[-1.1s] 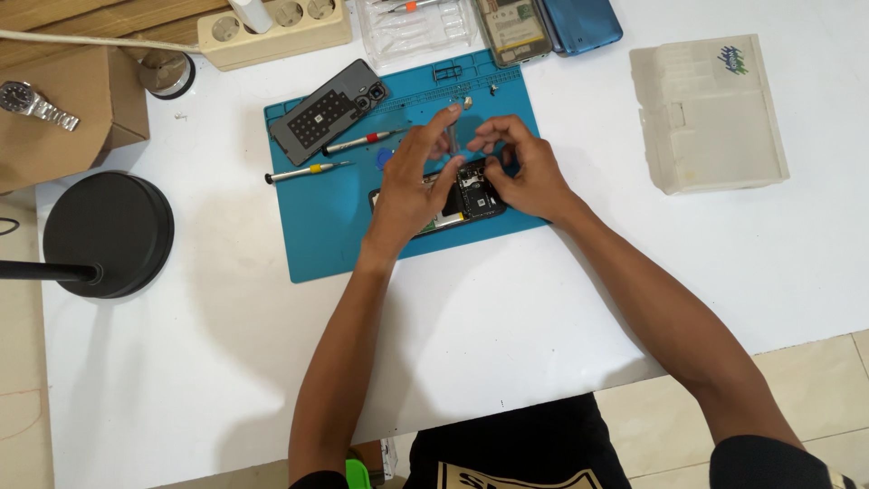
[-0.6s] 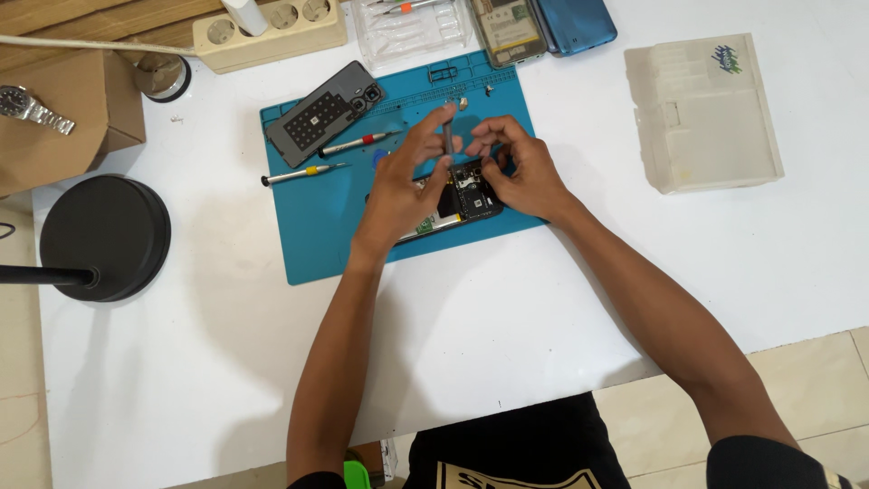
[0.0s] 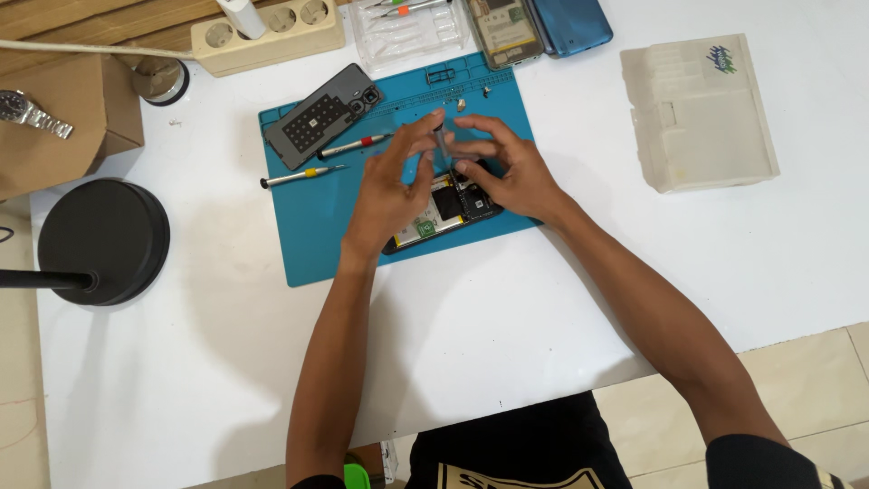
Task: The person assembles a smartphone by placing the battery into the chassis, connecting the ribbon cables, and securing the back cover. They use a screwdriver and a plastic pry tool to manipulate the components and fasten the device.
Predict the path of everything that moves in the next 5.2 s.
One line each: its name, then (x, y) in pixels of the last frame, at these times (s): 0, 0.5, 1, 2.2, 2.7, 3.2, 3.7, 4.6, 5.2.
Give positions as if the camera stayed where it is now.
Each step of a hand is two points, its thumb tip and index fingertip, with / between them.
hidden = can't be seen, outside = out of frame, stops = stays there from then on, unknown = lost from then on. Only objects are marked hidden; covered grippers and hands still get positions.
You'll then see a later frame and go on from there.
gray precision screwdriver: (443, 147) (455, 143) (450, 146) (458, 147) (457, 143) (455, 141) (454, 136) (378, 117) (408, 60)
left hand: (444, 158)/(441, 111) (471, 157)/(462, 115) (461, 151)/(454, 120) (471, 166)/(462, 117) (471, 168)/(464, 114) (465, 164)/(461, 109) (463, 155)/(452, 105) (395, 124)/(353, 92) (432, 61)/(390, 14)
right hand: (460, 171)/(456, 122) (460, 165)/(454, 147) (453, 166)/(463, 152) (459, 175)/(469, 156) (479, 240)/(471, 146) (478, 238)/(468, 147) (481, 236)/(471, 143) (472, 221)/(471, 146) (476, 185)/(477, 138)

